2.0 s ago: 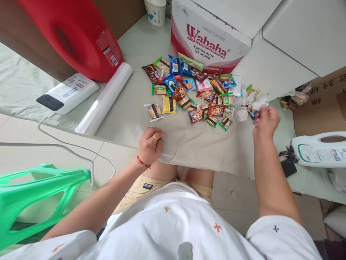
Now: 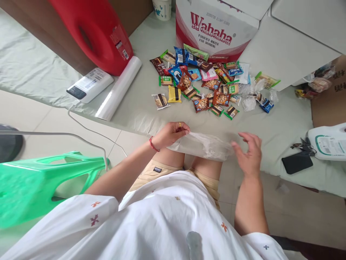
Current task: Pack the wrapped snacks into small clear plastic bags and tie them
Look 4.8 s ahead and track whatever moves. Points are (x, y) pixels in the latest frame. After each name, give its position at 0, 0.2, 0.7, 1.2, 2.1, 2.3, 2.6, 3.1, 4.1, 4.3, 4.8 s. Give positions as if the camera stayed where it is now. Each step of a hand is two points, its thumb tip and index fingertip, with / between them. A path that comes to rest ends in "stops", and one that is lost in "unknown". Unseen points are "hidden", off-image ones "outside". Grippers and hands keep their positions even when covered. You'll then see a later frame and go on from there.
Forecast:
clear plastic sheet: (208, 145) (204, 134) (208, 139) (208, 128) (218, 134) (213, 136) (227, 151) (225, 140) (218, 135) (212, 135) (214, 134)
left hand: (191, 132)/(188, 133) (189, 126)/(188, 123) (200, 123)/(201, 129) (187, 108)/(187, 114) (191, 110)/(190, 111) (188, 112)/(187, 104) (220, 147)/(222, 146) (221, 133)/(217, 137) (200, 106)/(200, 107) (196, 105)/(194, 103) (194, 105)/(193, 104)
right hand: (231, 142)/(235, 134) (214, 135)/(212, 135) (213, 136)/(213, 141) (229, 142)/(230, 140) (209, 157)/(204, 155) (199, 158)/(193, 154) unknown

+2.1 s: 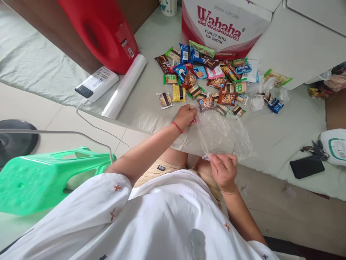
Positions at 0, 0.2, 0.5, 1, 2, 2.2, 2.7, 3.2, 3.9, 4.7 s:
clear plastic sheet: (223, 135) (218, 138) (232, 153) (230, 142) (223, 137) (216, 136) (218, 135) (215, 138) (211, 146) (214, 138)
left hand: (196, 110)/(195, 111) (193, 112)/(192, 104) (225, 150)/(227, 149) (226, 135)/(222, 139) (206, 106)/(205, 107) (201, 105)/(199, 103) (198, 105)/(198, 103) (201, 117)/(203, 115) (210, 133)/(209, 120) (206, 129)/(206, 116)
right hand: (213, 159)/(208, 156) (202, 159)/(196, 155) unknown

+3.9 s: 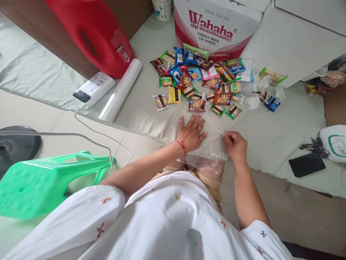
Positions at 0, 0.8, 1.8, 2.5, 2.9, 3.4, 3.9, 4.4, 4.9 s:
clear plastic sheet: (208, 146) (211, 137) (212, 136) (212, 136) (204, 142) (200, 143) (198, 143) (198, 143) (204, 140)
white and light blue flat packets: (247, 70) (247, 70) (242, 68) (258, 104) (216, 129) (208, 130) (206, 127) (205, 128) (209, 137)
left hand: (206, 132)/(205, 120) (202, 129)/(202, 116) (200, 132)/(202, 118) (202, 134)/(201, 116) (200, 136)/(200, 114) (196, 126)/(201, 116) stops

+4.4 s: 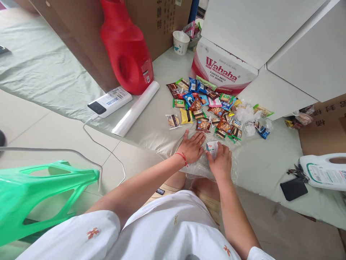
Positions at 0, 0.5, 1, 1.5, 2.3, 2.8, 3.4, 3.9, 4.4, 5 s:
clear plastic sheet: (204, 163) (211, 161) (212, 161) (209, 160) (212, 159) (221, 160) (216, 163) (216, 163) (214, 160) (213, 150)
white and light blue flat packets: (211, 149) (215, 158) (215, 158) (215, 158) (215, 158) (215, 158) (215, 165) (213, 166) (211, 160) (209, 150)
blue cracker packet: (203, 100) (203, 98) (219, 102) (219, 153) (233, 160) (233, 160) (236, 165) (232, 167) (231, 163) (230, 156)
left hand: (204, 147)/(207, 137) (204, 148)/(207, 138) (204, 147)/(207, 137) (201, 144)/(206, 136) (204, 127)/(202, 129) (222, 134)/(221, 137) (223, 157)/(222, 155) (223, 160)/(224, 158) (214, 178)/(206, 162) (221, 171)/(222, 170)
right hand: (209, 149)/(218, 142) (206, 100)/(203, 93) (223, 101)/(224, 105) (223, 154)/(223, 155) (201, 171)/(198, 168) (226, 177)/(225, 174) (235, 172)/(231, 170) (234, 155)/(234, 158) (221, 157)/(224, 159) (220, 157)/(223, 159)

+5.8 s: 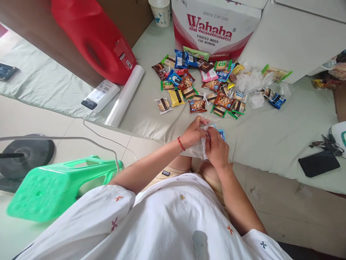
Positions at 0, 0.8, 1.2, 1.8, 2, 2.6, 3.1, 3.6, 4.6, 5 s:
clear plastic sheet: (204, 140) (210, 141) (212, 143) (216, 144) (216, 144) (213, 140) (214, 140) (210, 136) (207, 140) (206, 140)
white and light blue flat packets: (207, 141) (210, 140) (210, 149) (215, 149) (216, 147) (211, 139) (209, 136) (207, 132) (203, 140) (203, 140)
blue cracker packet: (220, 135) (216, 134) (220, 137) (224, 143) (223, 144) (218, 140) (214, 140) (211, 137) (208, 138) (209, 140)
left hand: (206, 134)/(207, 124) (205, 128)/(206, 128) (209, 137)/(213, 137) (218, 146)/(217, 142) (218, 142)/(218, 140) (210, 150)/(214, 149) (214, 146)/(212, 147) (212, 143)/(211, 143) (198, 152)/(195, 149) (203, 157)/(197, 159)
right hand: (207, 138)/(205, 130) (201, 143)/(198, 133) (213, 147)/(208, 142) (220, 163)/(220, 151) (215, 163)/(213, 155) (213, 146)/(210, 147) (225, 155)/(230, 143) (215, 139)/(210, 137) (209, 152)/(208, 140) (209, 151)/(209, 141)

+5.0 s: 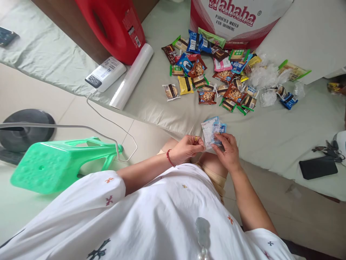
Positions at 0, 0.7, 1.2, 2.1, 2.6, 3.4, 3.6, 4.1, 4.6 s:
clear plastic sheet: (212, 134) (214, 129) (215, 131) (216, 125) (214, 124) (209, 128) (223, 126) (215, 127) (211, 135)
white and light blue flat packets: (209, 133) (210, 125) (213, 128) (215, 125) (214, 118) (205, 123) (220, 119) (212, 123) (210, 132)
blue cracker packet: (220, 132) (222, 128) (223, 133) (220, 126) (214, 130) (212, 132) (223, 131) (219, 135) (213, 138)
left hand: (208, 150)/(202, 151) (211, 151)/(219, 147) (212, 146)/(218, 147) (215, 129)/(216, 125) (222, 113)/(220, 111) (201, 94)/(212, 99) (200, 105)/(208, 105) (217, 131)/(222, 120) (214, 126)/(214, 127)
right hand: (213, 145)/(214, 134) (215, 146)/(215, 133) (222, 147)/(218, 139) (219, 127)/(212, 122) (212, 124)/(211, 119) (209, 136)/(206, 135) (216, 135)/(215, 132) (213, 139)/(220, 132) (217, 143)/(213, 134)

